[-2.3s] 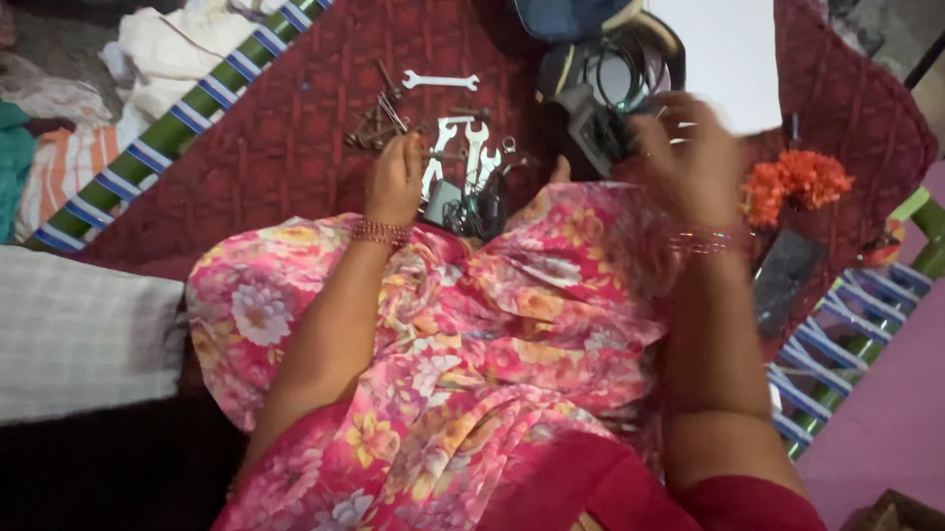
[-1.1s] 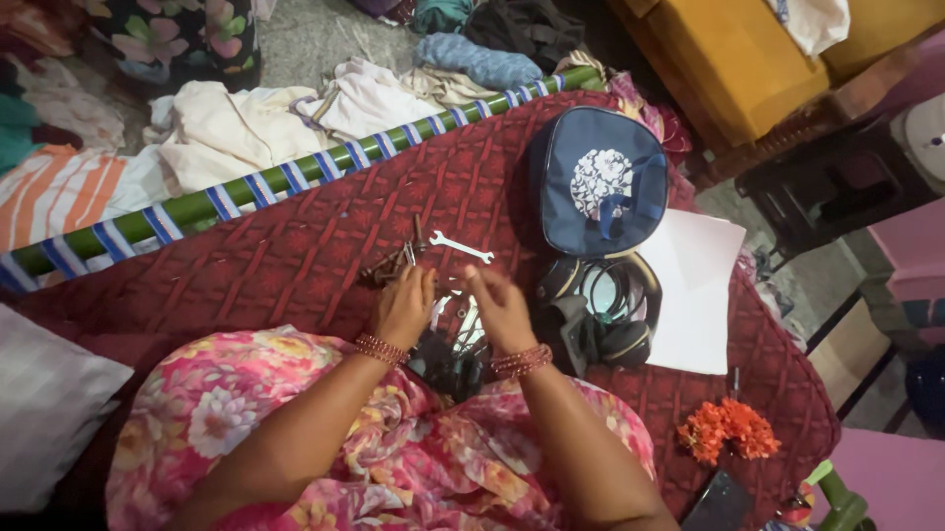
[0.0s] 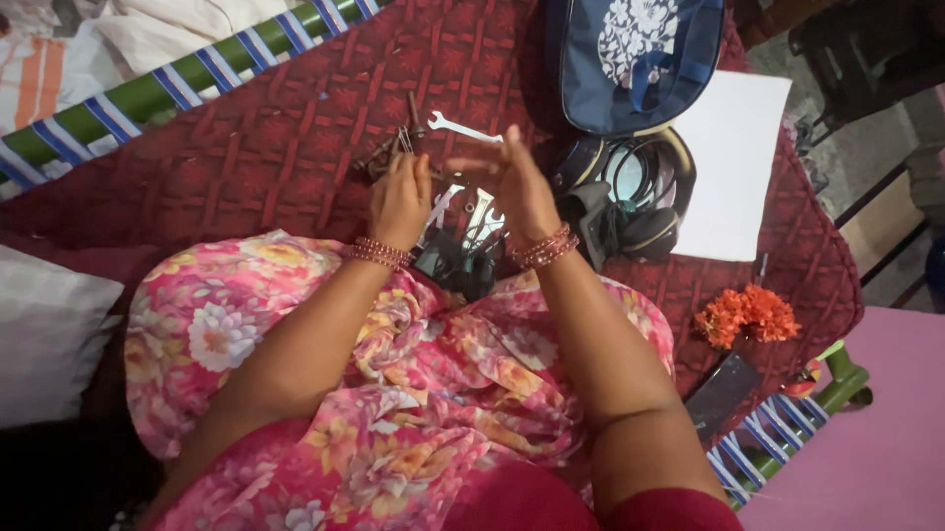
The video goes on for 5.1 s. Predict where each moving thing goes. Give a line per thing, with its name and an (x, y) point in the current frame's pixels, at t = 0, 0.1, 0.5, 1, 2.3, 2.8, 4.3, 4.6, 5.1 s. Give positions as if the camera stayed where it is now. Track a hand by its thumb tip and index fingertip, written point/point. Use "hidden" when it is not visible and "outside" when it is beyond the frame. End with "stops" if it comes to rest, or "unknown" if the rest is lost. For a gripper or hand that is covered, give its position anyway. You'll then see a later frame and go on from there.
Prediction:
long rusty bolt: (440, 174) (441, 180) (441, 180) (440, 180) (442, 178) (445, 177) (453, 190) (456, 191) (462, 193)
left hand: (425, 160)/(420, 171) (424, 160)/(419, 172) (421, 160)/(420, 170) (421, 160)/(418, 173) (430, 160)/(426, 170) (431, 162)/(426, 171) (448, 199)/(448, 182) (446, 204)/(451, 185) (460, 201)/(458, 182)
right hand: (518, 131)/(467, 147) (528, 129)/(476, 141) (534, 125)/(484, 130) (512, 127)/(472, 137) (455, 185)/(456, 177) (461, 171)/(461, 169) (467, 166)/(469, 167) stops

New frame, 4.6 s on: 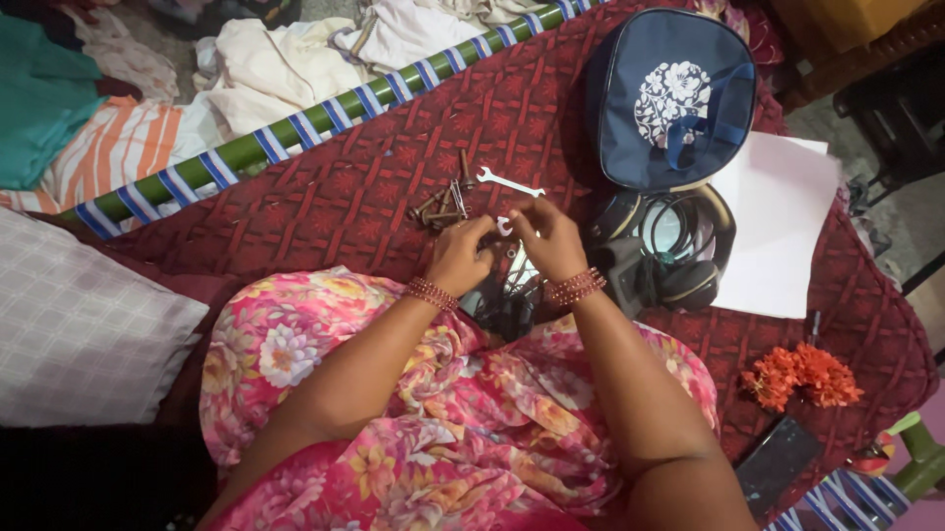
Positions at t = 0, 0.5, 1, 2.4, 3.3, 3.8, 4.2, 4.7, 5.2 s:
right hand: (513, 212)/(516, 212) (510, 215)/(513, 214) (505, 222)/(512, 214) (508, 229)/(519, 203) (525, 234)/(530, 181) (525, 239)/(522, 189) (528, 236)/(523, 192) (506, 228)/(514, 225) (504, 241)/(516, 219)

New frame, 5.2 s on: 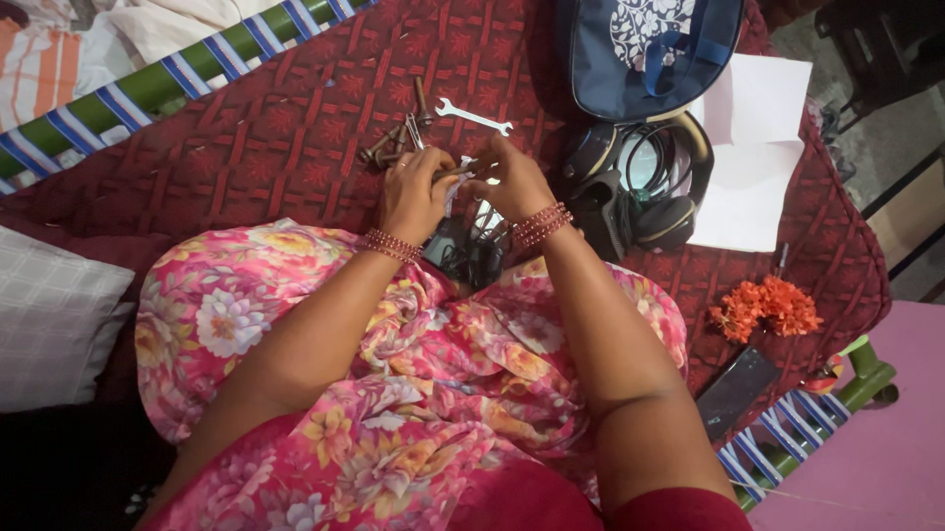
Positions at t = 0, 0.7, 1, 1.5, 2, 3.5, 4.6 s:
left hand: (451, 178)/(447, 167) (451, 180)/(448, 169) (452, 181)/(448, 170) (452, 180)/(449, 169) (453, 182)/(450, 170) (418, 136)/(421, 149) (442, 174)/(435, 161)
right hand: (464, 181)/(477, 156) (468, 177)/(477, 158) (463, 179)/(470, 154) (468, 175)/(479, 161) (469, 172)/(479, 164) (454, 173)/(458, 159) (467, 160)/(474, 158)

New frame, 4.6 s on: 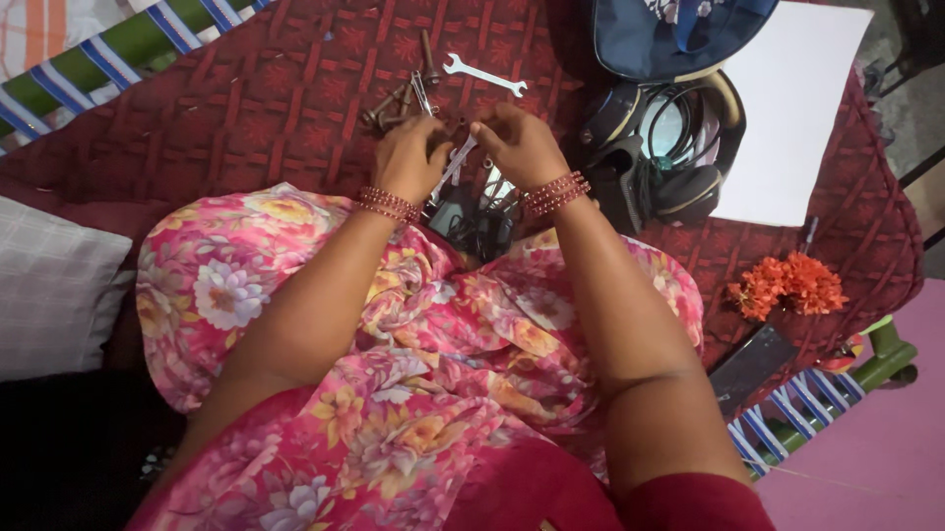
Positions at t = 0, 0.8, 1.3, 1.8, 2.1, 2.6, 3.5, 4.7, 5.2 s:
long rusty bolt: (442, 137) (440, 161) stops
left hand: (446, 143)/(439, 129) (436, 99)/(454, 76) (439, 132)/(450, 110) (446, 144)/(454, 111) (447, 138)/(448, 115) (439, 122)/(443, 127) (444, 122)/(454, 126) (421, 133)/(416, 119) outside
right hand: (474, 128)/(481, 126) (476, 132)/(482, 118) (471, 127)/(468, 121) (471, 132)/(459, 126) (465, 134)/(458, 125) (463, 144)/(465, 127) (470, 137)/(471, 124) (475, 137)/(482, 133) (479, 136)/(486, 131)

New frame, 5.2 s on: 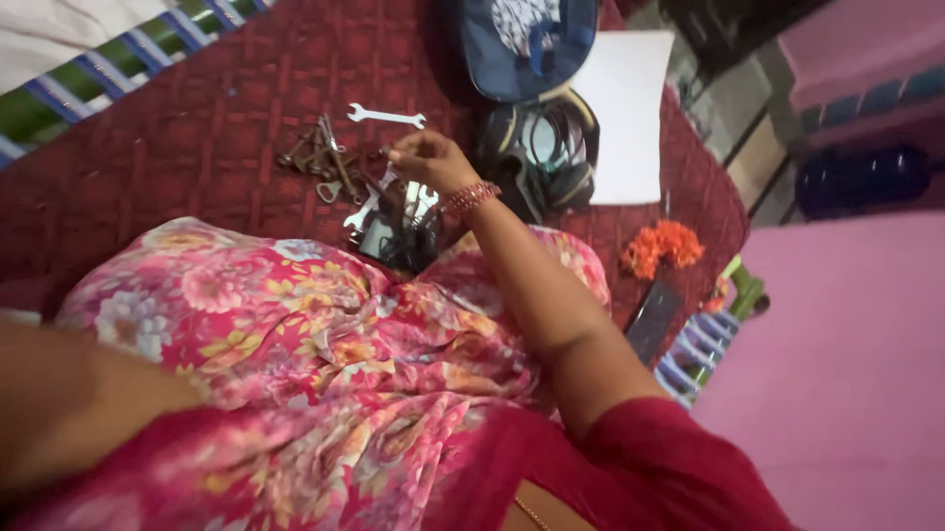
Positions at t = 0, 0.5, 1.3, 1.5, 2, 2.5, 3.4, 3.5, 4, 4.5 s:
dark rusty bolt: (396, 153) (378, 161) (377, 157) (370, 151) stops
small metal nut: (384, 152) (359, 162) (362, 158) (361, 150) stops
right hand: (395, 158)/(400, 153) (390, 156)/(394, 151) (367, 166)/(368, 142) (368, 160)/(373, 147) (375, 164)/(372, 149) (379, 156)/(381, 156) (381, 142)/(380, 154) (384, 137)/(380, 150) (379, 147)/(381, 155) (374, 160)/(375, 152)

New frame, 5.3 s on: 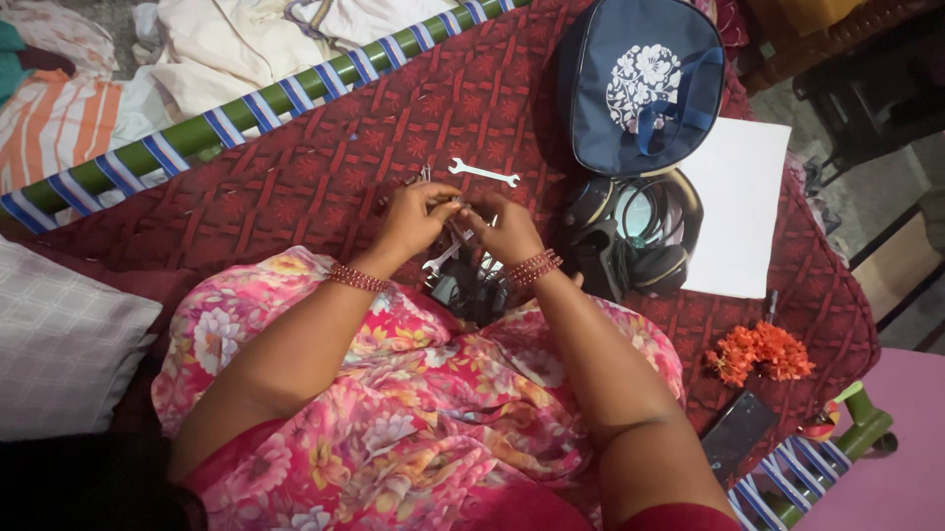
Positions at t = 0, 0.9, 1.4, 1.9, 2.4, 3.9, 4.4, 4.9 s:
right hand: (466, 214)/(472, 205) (462, 213)/(465, 199) (469, 205)/(475, 187) (471, 201)/(477, 184) (465, 210)/(474, 188) (480, 199)/(481, 180) stops

